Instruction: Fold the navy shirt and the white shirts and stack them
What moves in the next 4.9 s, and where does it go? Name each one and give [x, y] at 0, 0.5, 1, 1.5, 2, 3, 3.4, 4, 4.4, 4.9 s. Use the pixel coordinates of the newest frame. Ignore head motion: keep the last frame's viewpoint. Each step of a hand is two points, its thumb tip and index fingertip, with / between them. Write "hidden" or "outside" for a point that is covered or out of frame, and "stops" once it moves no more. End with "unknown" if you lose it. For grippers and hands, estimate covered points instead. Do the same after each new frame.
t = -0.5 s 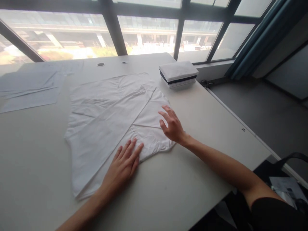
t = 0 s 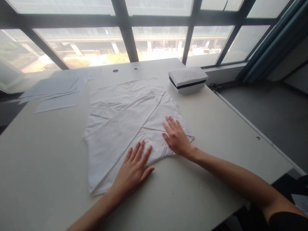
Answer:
white long-sleeved shirt: [132, 124] [132, 124] [132, 124] [132, 124] [139, 133] [144, 140] [147, 138] [141, 143] stops
left hand: [153, 166]/[152, 147] [151, 166]/[145, 145] [159, 187]/[159, 160] [153, 210]/[157, 177] [102, 126]/[105, 118] [114, 168]/[121, 158] [94, 135]/[96, 126] [82, 165]/[81, 154] [144, 161]/[145, 143] [153, 161]/[151, 143]
right hand: [163, 134]/[161, 123] [147, 168]/[144, 145] [162, 172]/[153, 150] [164, 171]/[155, 149] [148, 176]/[147, 166] [178, 139]/[179, 133] [176, 135]/[181, 122] [173, 127]/[172, 117] [152, 147]/[146, 135] [151, 151]/[146, 139]

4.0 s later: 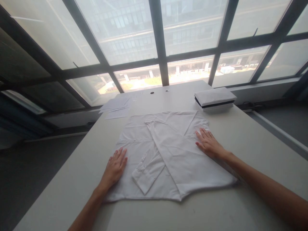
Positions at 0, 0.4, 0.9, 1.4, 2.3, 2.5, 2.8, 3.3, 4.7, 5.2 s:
left hand: [126, 159]/[126, 150] [170, 167]/[172, 151] [177, 170]/[177, 153] [177, 170]/[176, 153] [177, 170]/[177, 154] [178, 171]/[176, 154] [178, 170]/[177, 153] [175, 172]/[176, 154] [107, 198]/[113, 184] [101, 201]/[102, 200]
right hand: [198, 142]/[197, 132] [177, 156]/[173, 144] [175, 160]/[172, 148] [178, 163]/[174, 149] [179, 156]/[171, 154] [187, 152]/[178, 152] [205, 152]/[193, 148] [194, 166]/[187, 155] [219, 176]/[219, 178] unknown

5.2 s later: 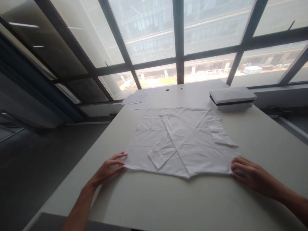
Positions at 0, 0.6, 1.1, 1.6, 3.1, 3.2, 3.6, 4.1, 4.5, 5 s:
white long-sleeved shirt: [179, 140] [178, 130] [179, 126] [179, 126] [180, 122] stops
left hand: [124, 167]/[124, 167] [124, 140]/[124, 141] [138, 128]/[138, 129] [139, 128]/[138, 128] [163, 136]/[166, 128] [167, 139]/[171, 131] [171, 143]/[173, 133] stops

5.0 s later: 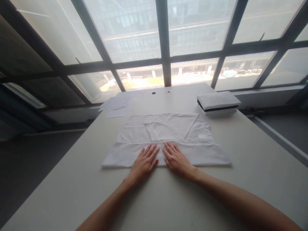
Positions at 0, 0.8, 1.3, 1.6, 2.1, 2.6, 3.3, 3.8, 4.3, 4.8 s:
left hand: [158, 160]/[160, 148] [164, 158]/[166, 146] [138, 155]/[139, 145] [120, 155]/[118, 146] [131, 150]/[129, 139] [164, 153]/[167, 143] [165, 154]/[166, 143] [165, 154]/[166, 142] [165, 155]/[166, 143] [152, 153]/[151, 142]

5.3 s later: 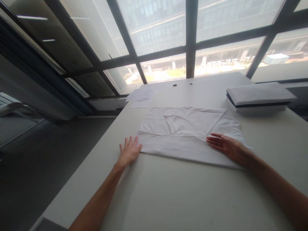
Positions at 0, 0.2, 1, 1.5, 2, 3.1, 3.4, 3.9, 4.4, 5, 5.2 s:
white long-sleeved shirt: [188, 135] [188, 135] [188, 135] [188, 135] [188, 135] [187, 145] [186, 145] [184, 144] [184, 152] [187, 154] [185, 152]
left hand: [140, 144]/[136, 137] [158, 140]/[155, 132] unknown
right hand: [221, 136]/[212, 135] [220, 136]/[212, 134] [212, 146]/[207, 141] [203, 161]/[196, 148] [241, 144]/[227, 139] [216, 112]/[212, 112] [214, 114]/[211, 112] [218, 113]/[216, 113] [228, 134]/[224, 135] [223, 136]/[221, 138] [200, 125]/[197, 123]

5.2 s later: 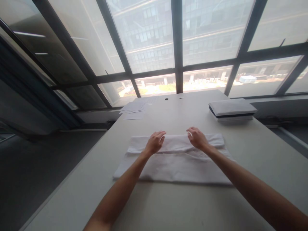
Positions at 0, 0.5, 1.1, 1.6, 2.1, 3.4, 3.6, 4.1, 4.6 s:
left hand: [164, 138]/[166, 134] [163, 140]/[163, 133] [144, 137]/[140, 132] [179, 144]/[179, 137] [179, 144]/[178, 136] [148, 144]/[146, 139] [140, 146]/[139, 140] [144, 143]/[142, 138] [184, 147]/[183, 138]
right hand: [189, 134]/[187, 133] [177, 140]/[178, 133] unknown

